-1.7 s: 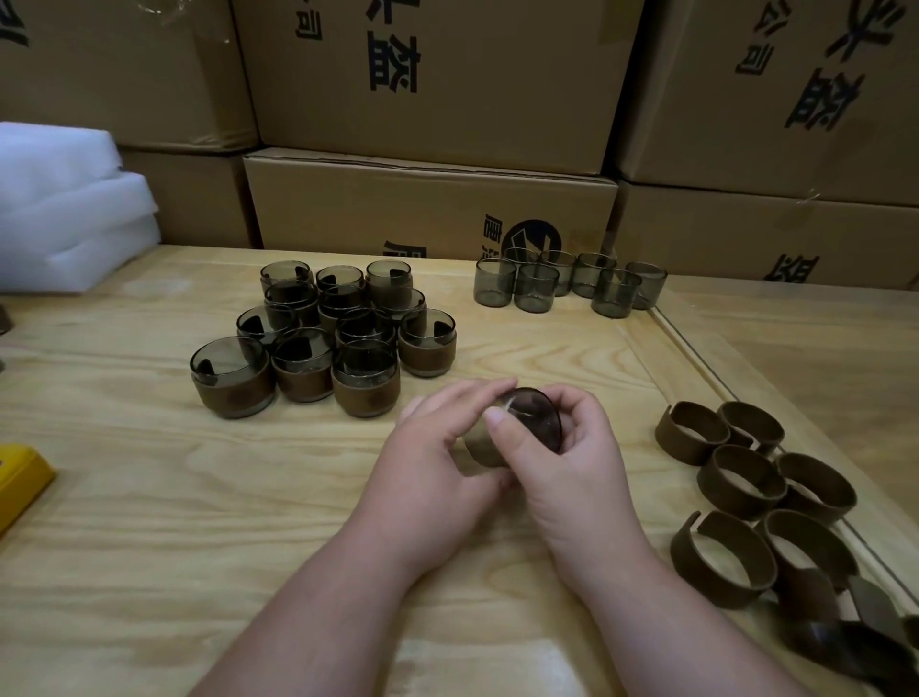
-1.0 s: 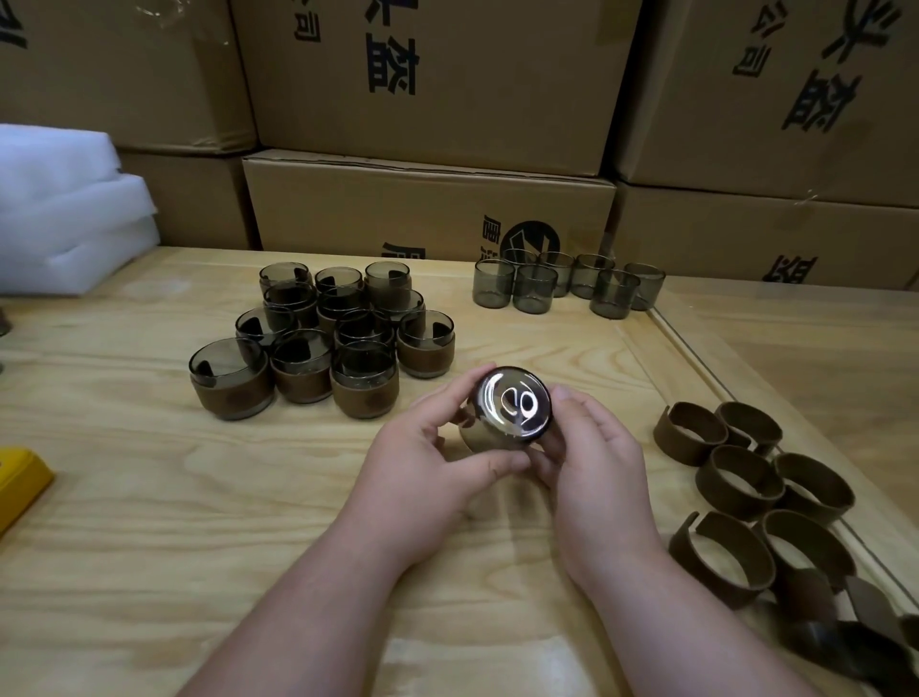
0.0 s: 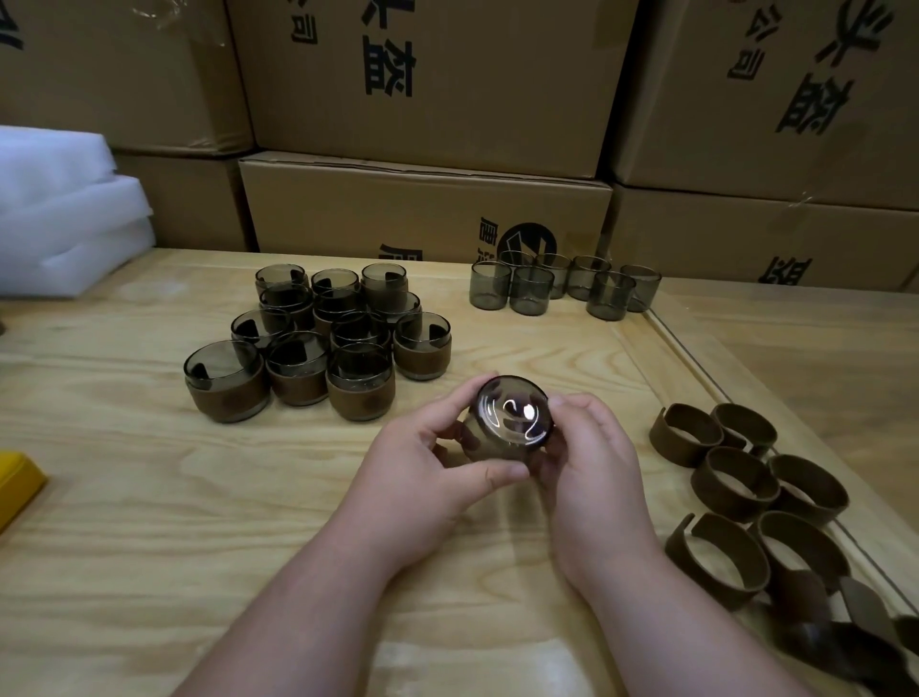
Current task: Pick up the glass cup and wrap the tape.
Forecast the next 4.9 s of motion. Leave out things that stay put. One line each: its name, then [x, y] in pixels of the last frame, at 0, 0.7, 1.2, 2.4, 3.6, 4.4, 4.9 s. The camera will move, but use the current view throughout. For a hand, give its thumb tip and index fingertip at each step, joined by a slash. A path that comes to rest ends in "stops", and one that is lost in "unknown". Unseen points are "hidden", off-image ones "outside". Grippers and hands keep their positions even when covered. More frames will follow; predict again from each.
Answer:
smoky glass cup: [505, 420] [500, 450] [488, 422] [480, 438] [479, 451] [479, 440] [508, 419]
brown tape band: [686, 435] [686, 435] [686, 435] [532, 386] [484, 403] [479, 404] [501, 393]
left hand: [526, 478]/[505, 370] [518, 498]/[530, 394] [517, 455]/[486, 393] [492, 428]/[475, 370] [472, 437]/[466, 381] [459, 411]/[460, 367] [509, 469]/[481, 370]
right hand: [548, 401]/[532, 415] [522, 389]/[500, 401] [557, 407]/[568, 396] [525, 420]/[531, 402] [487, 437]/[503, 393] [496, 429]/[505, 402] [513, 416]/[528, 370]

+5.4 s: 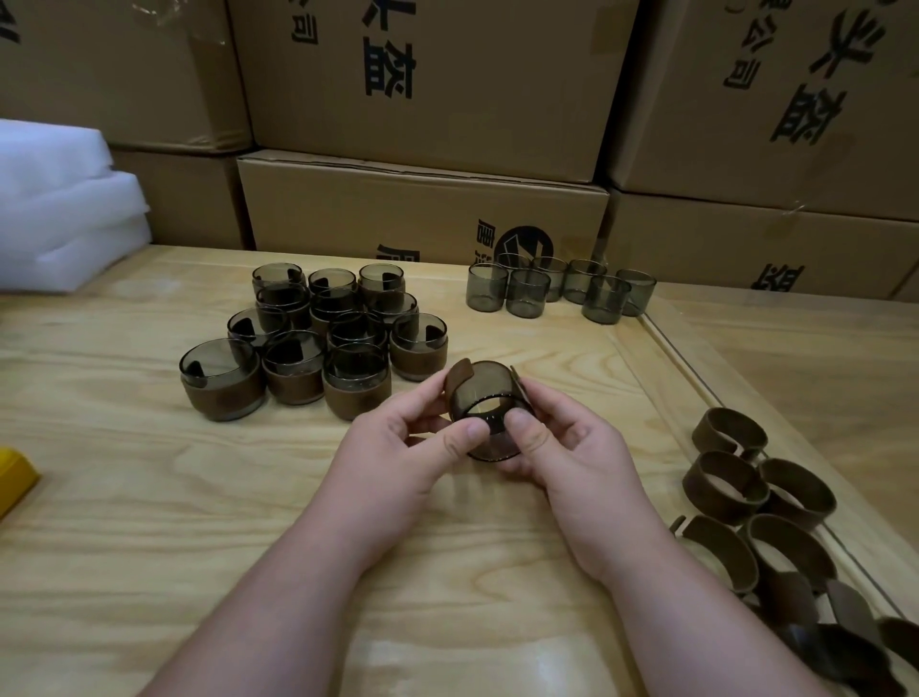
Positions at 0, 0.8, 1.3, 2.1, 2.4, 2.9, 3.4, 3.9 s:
smoky glass cup: [490, 411] [486, 409] [489, 405] [508, 399] [494, 401] [503, 406] [492, 427] [500, 420]
brown tape band: [484, 394] [485, 402] [489, 405] [506, 409] [492, 411] [503, 406] [491, 419] [500, 425]
left hand: [489, 430]/[474, 364] [469, 418]/[458, 361] [470, 413]/[457, 368] [478, 416]/[479, 364] [470, 402]/[464, 370] [468, 398]/[472, 408] [494, 415]/[499, 410] [474, 414]/[482, 363]
right hand: [505, 417]/[512, 378] [499, 419]/[512, 395] [497, 409]/[514, 397] [557, 391]/[510, 410] [511, 415]/[500, 386] [501, 410]/[525, 361] [510, 415]/[486, 390] [482, 421]/[508, 387]

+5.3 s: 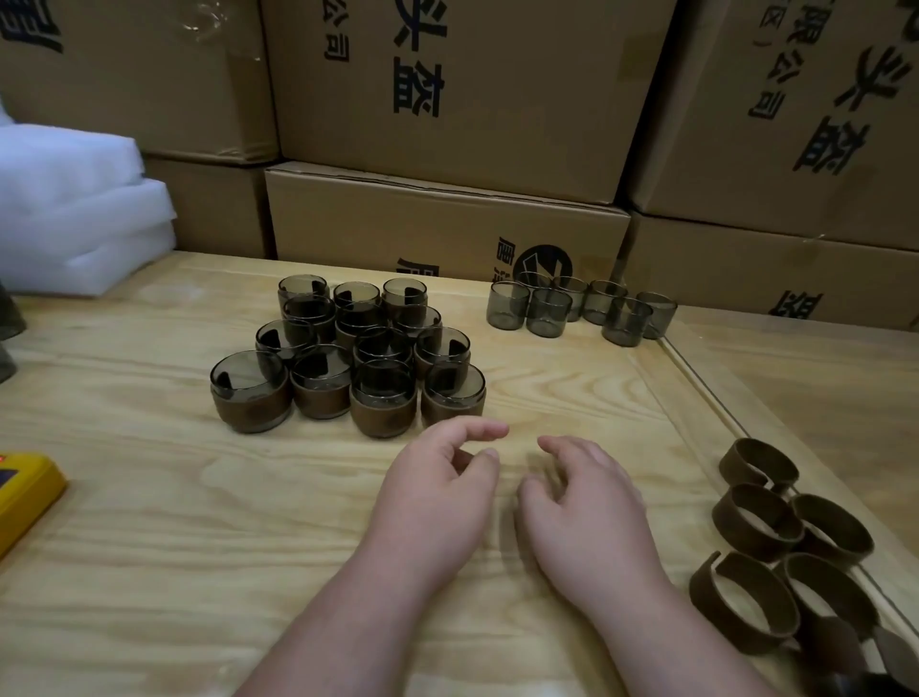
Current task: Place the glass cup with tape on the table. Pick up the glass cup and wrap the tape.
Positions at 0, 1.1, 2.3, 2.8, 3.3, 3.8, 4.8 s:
smoky glass cup: [507, 305] [500, 308] [529, 456] [547, 474] [530, 450] [573, 491] [548, 459]
left hand: [493, 448]/[511, 428] [492, 446]/[517, 419] [538, 501]/[522, 412] [552, 521]/[549, 428] [534, 486]/[522, 403] [564, 543]/[580, 438] [534, 496]/[549, 409]
right hand: [529, 473]/[536, 433] [504, 326]/[516, 303] [501, 464]/[528, 406] [566, 413]/[544, 438] [518, 449]/[523, 415] [540, 430]/[560, 456] [493, 473]/[517, 406]

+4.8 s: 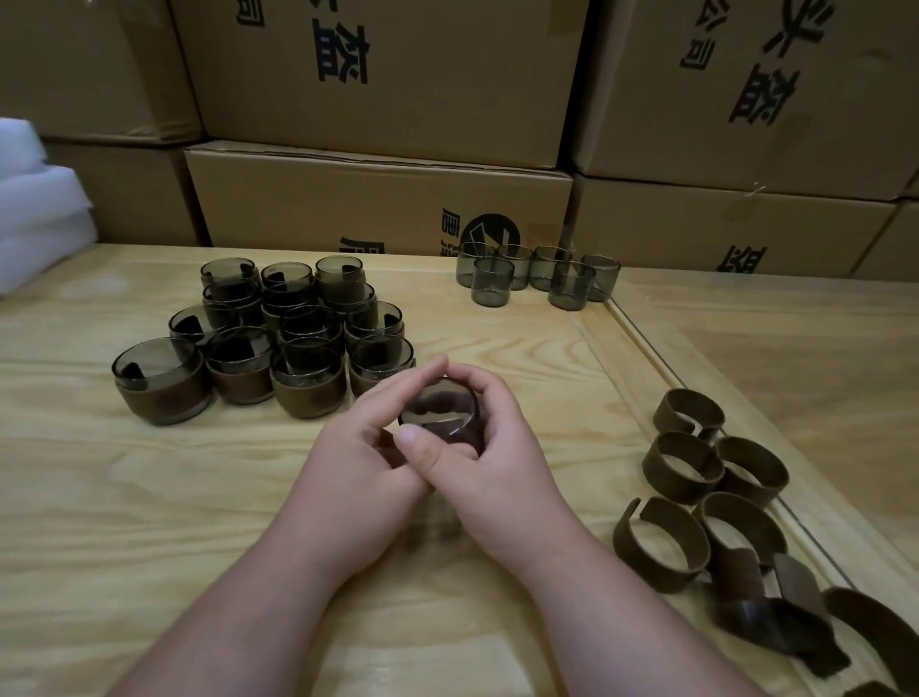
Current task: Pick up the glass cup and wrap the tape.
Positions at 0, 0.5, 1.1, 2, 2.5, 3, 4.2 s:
smoky glass cup: [438, 417] [467, 430] [424, 391] [432, 414] [407, 389] [436, 418] [405, 392]
left hand: [455, 460]/[458, 370] [480, 486]/[483, 385] [398, 393]/[412, 365] [391, 383]/[442, 368] [355, 362]/[419, 360] [403, 384]/[444, 384] [346, 357]/[437, 375]
right hand: [398, 439]/[431, 371] [451, 392]/[458, 397] [479, 373]/[408, 380] [477, 362]/[455, 374] [440, 397]/[454, 369] [469, 365]/[452, 376] [458, 372]/[415, 379]

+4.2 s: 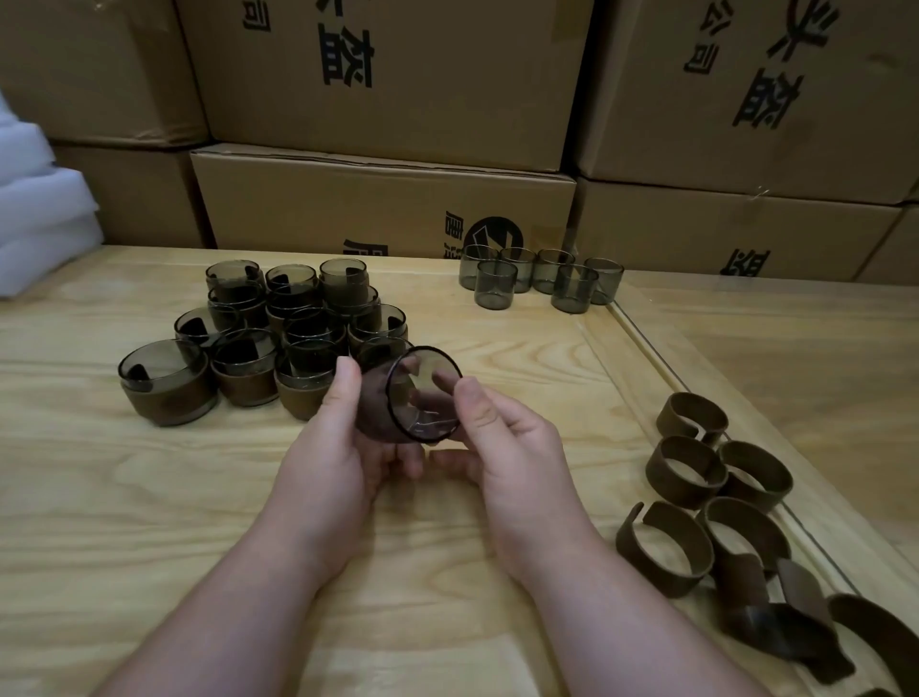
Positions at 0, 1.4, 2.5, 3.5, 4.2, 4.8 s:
smoky glass cup: [409, 395] [455, 452] [448, 464] [447, 444] [488, 435] [454, 409]
brown tape band: [665, 548] [533, 473] [453, 412] [449, 411] [477, 407] [454, 396]
left hand: [351, 360]/[441, 378] [481, 462]/[449, 361] [447, 425]/[437, 366] [428, 416]/[435, 369] [477, 490]/[455, 378] [438, 433]/[426, 367]
right hand: [462, 376]/[419, 382] [472, 450]/[488, 426] [438, 444]/[473, 379] [449, 446]/[465, 393] [508, 392]/[477, 404] [462, 428]/[481, 388]

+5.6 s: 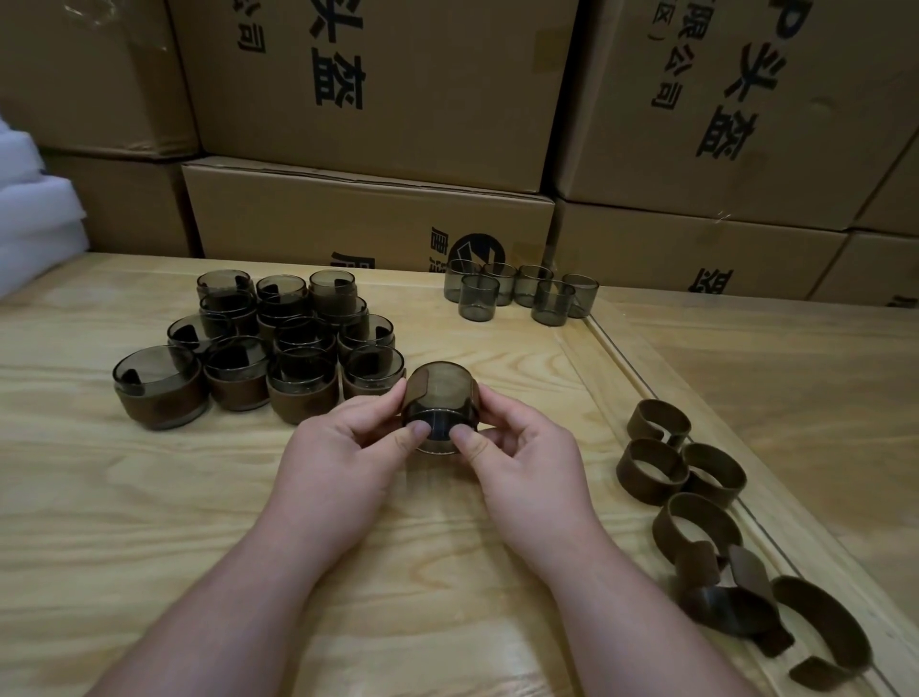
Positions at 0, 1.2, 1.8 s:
smoky glass cup: [441, 407] [485, 427] [420, 313]
brown tape band: [441, 404] [484, 439] [421, 323]
left hand: [423, 429]/[414, 379] [381, 392]/[414, 415] [390, 390]/[417, 409]
right hand: [455, 432]/[470, 383] [459, 427]/[505, 368] [401, 300]/[447, 284]

